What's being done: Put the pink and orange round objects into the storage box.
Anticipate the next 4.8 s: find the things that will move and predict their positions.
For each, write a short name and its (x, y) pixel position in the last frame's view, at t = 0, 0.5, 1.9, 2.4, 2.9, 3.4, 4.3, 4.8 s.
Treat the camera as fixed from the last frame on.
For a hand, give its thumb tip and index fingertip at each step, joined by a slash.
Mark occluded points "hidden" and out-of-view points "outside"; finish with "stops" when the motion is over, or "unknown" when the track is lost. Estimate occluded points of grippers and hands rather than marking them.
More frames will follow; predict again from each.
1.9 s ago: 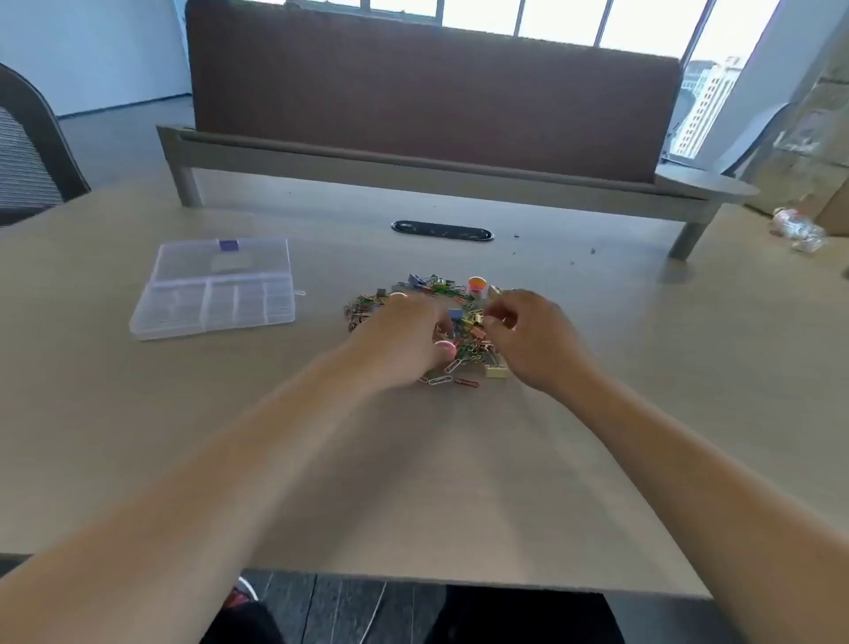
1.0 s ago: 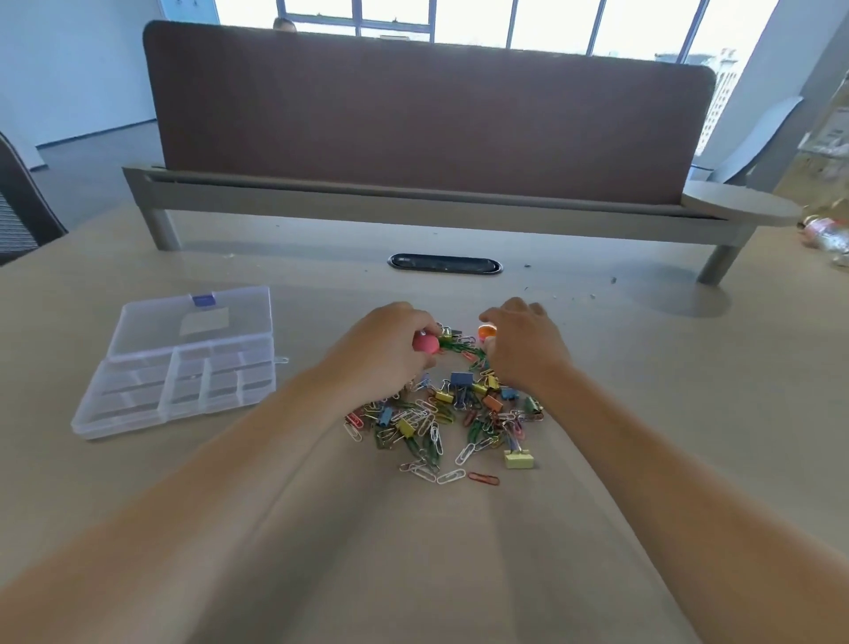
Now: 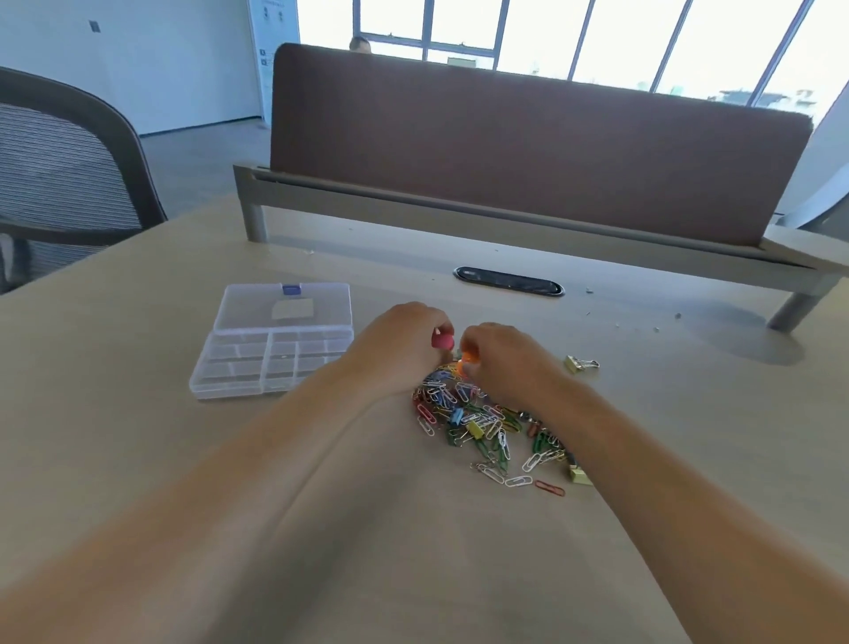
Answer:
pink round object: (443, 340) (440, 347) (279, 330) (282, 333) hidden hidden hidden hidden
orange round object: (470, 356) (468, 358) (314, 319) (311, 319) (328, 315) (331, 320) (334, 336) (336, 338)
orange round object: (454, 368) (457, 367) (308, 329) (306, 331) (306, 338) (311, 337) stops
left hand: (450, 346)/(453, 331) (445, 351)/(448, 339) (290, 336)/(285, 326) (290, 335)/(289, 325) (285, 320)/(304, 312) (299, 334)/(316, 326) (305, 335)/(322, 326) (368, 319)/(381, 315)
right hand: (462, 357)/(463, 350) (457, 368)/(459, 353) (302, 329)/(307, 325) (298, 332)/(304, 320) (316, 318)/(324, 315) (332, 313)/(328, 306) (339, 321)/(335, 327) (398, 318)/(400, 324)

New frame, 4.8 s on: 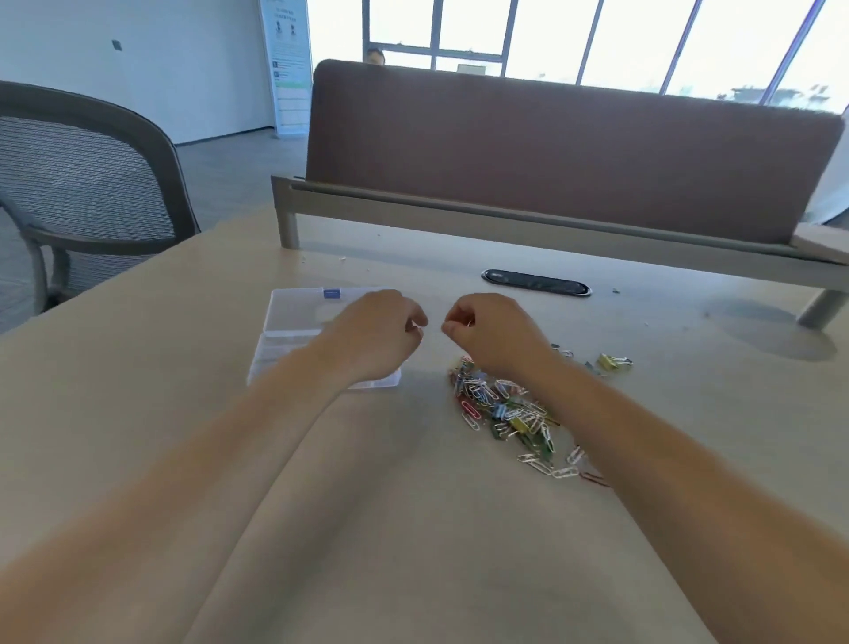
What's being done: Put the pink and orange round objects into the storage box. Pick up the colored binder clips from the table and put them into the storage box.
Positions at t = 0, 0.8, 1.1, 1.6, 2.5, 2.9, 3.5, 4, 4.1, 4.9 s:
black binder clip: hidden hidden hidden hidden (514, 332) (471, 339) hidden hidden hidden hidden
left hand: (416, 320)/(425, 316) (575, 374)/(580, 367) (575, 386)/(570, 385) (572, 375)/(571, 372) (504, 329)/(530, 332) (452, 333)/(474, 344) (553, 383)/(552, 385) (579, 413)/(582, 420) (562, 409)/(564, 414) (498, 386)/(508, 374)
right hand: (443, 318)/(443, 324) (656, 398)/(645, 411) (624, 378)/(607, 357) (613, 371)/(612, 359) (601, 378)/(587, 389) (539, 358)/(519, 356) (609, 401)/(603, 411) (611, 451)/(638, 447) (627, 442)/(651, 455) (587, 393)/(593, 408)

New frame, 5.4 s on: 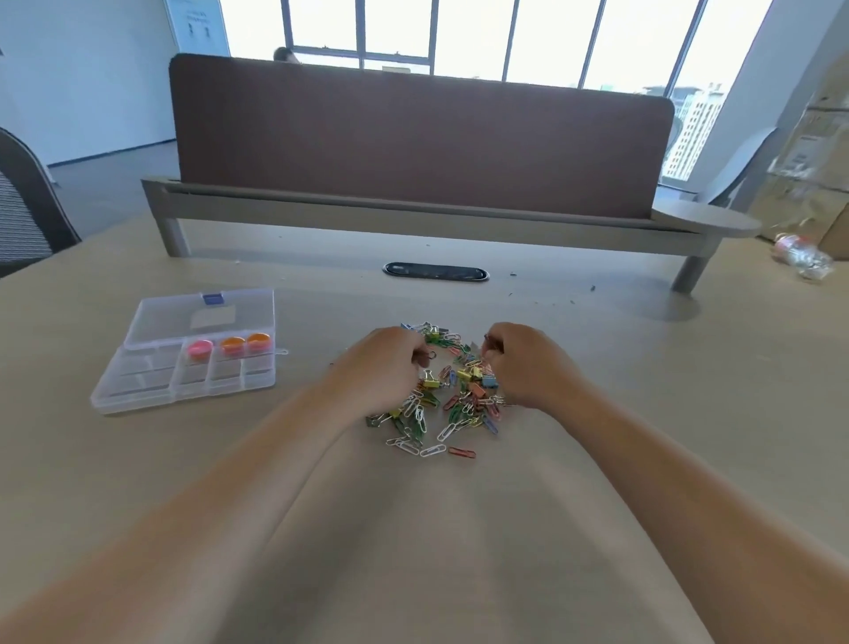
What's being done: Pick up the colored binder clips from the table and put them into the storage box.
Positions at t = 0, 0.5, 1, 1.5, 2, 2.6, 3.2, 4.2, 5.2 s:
black binder clip: hidden hidden hidden hidden hidden hidden hidden (341, 320) (309, 330)
left hand: (409, 355)/(426, 364) (468, 355)/(466, 363) (493, 379)/(489, 379) (474, 359)/(467, 356) (419, 325)/(404, 325) (425, 336)/(406, 335) (422, 321)/(418, 321) (330, 318)/(345, 331) (399, 368)/(413, 358)
right hand: (499, 349)/(488, 361) (516, 359)/(513, 366) (533, 371)/(530, 378) (513, 356)/(506, 365) (458, 326)/(450, 331) (462, 326)/(453, 332) (467, 325)/(459, 332) (381, 404)/(393, 390) (493, 370)/(482, 378)

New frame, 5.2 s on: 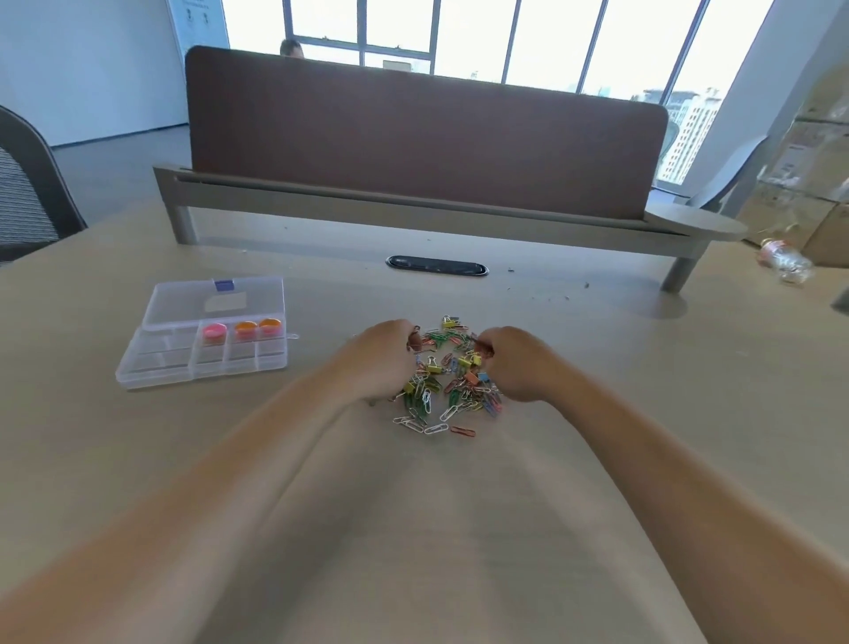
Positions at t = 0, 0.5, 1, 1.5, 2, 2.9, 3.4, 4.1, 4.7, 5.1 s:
large yellow binder clip: hidden (392, 326) (295, 319) (288, 313) (281, 323) (272, 336) stops
black binder clip: (323, 315) (307, 320) (217, 309) (222, 322) (225, 327) (223, 327) (230, 320) (227, 326) (235, 334) hidden
left hand: (406, 353)/(418, 344) (319, 320)/(318, 324) (236, 318)/(240, 318) (238, 330)/(237, 326) (245, 329)/(250, 325) (245, 323)/(250, 328) (241, 315)/(253, 311) (238, 329)/(235, 321) (240, 331)/(245, 330) (241, 324)/(248, 324)
right hand: (493, 357)/(483, 365) (373, 336)/(376, 324) (287, 330)/(286, 314) (284, 324)/(280, 311) (277, 333)/(272, 321) (268, 333)/(259, 312) (287, 307)/(282, 302) (284, 294)/(271, 294) (281, 310)/(274, 301) (273, 313)/(271, 312)

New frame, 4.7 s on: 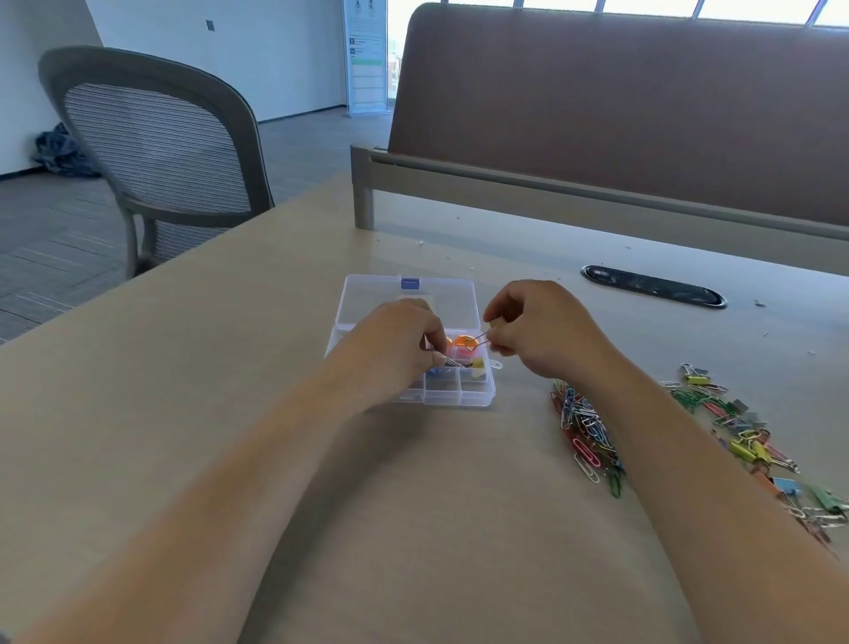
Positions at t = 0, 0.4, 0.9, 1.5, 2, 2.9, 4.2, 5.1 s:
large yellow binder clip: (488, 336) (483, 342) (491, 350) (479, 355) (475, 355) (476, 360) hidden (476, 359)
left hand: (443, 351)/(447, 351) (446, 344)/(449, 343) (443, 352)/(439, 350) (444, 354)/(438, 351) (441, 353)/(441, 354) (439, 348)/(449, 346) (451, 334)/(461, 337) (774, 444)/(763, 440)
right hand: (490, 332)/(485, 320) (479, 333)/(475, 331) (488, 332)/(478, 335) (475, 340)/(475, 340) (469, 344)/(471, 345) (480, 339)/(474, 349) (464, 338)/(467, 346) (831, 454)/(812, 457)

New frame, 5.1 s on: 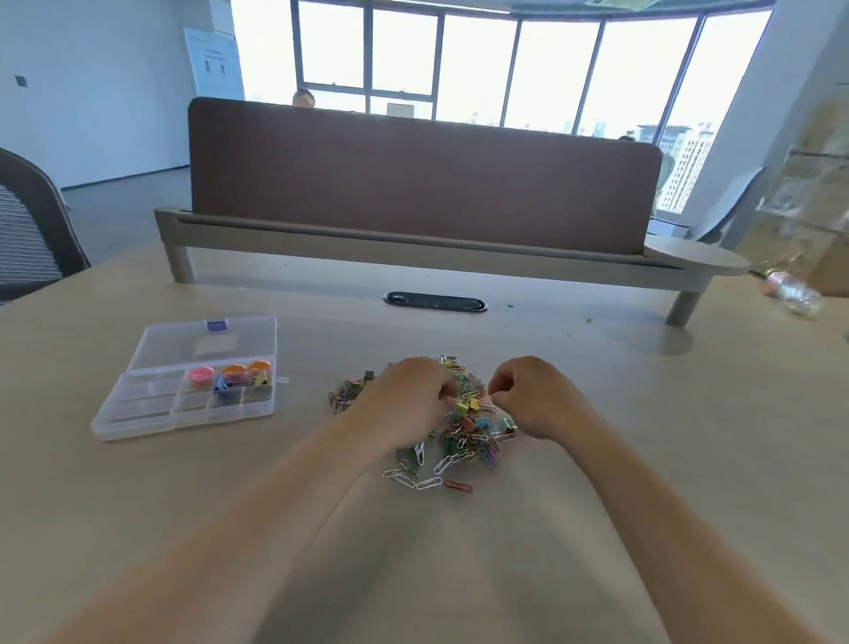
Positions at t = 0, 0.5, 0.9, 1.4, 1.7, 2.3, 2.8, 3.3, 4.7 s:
left hand: (453, 393)/(455, 393) (472, 396)/(466, 392) (457, 393)/(456, 381) (461, 398)/(447, 402) (456, 397)/(452, 399) (454, 399)/(451, 400) (450, 399)/(447, 402) (433, 391)/(440, 388) (248, 386)/(253, 392)
right hand: (498, 393)/(489, 398) (489, 403)/(479, 405) (475, 407)/(484, 410) (500, 393)/(485, 386) (488, 417)/(491, 418) (487, 413)/(474, 412) (472, 413)/(497, 425) (463, 394)/(475, 397) (278, 373)/(271, 368)

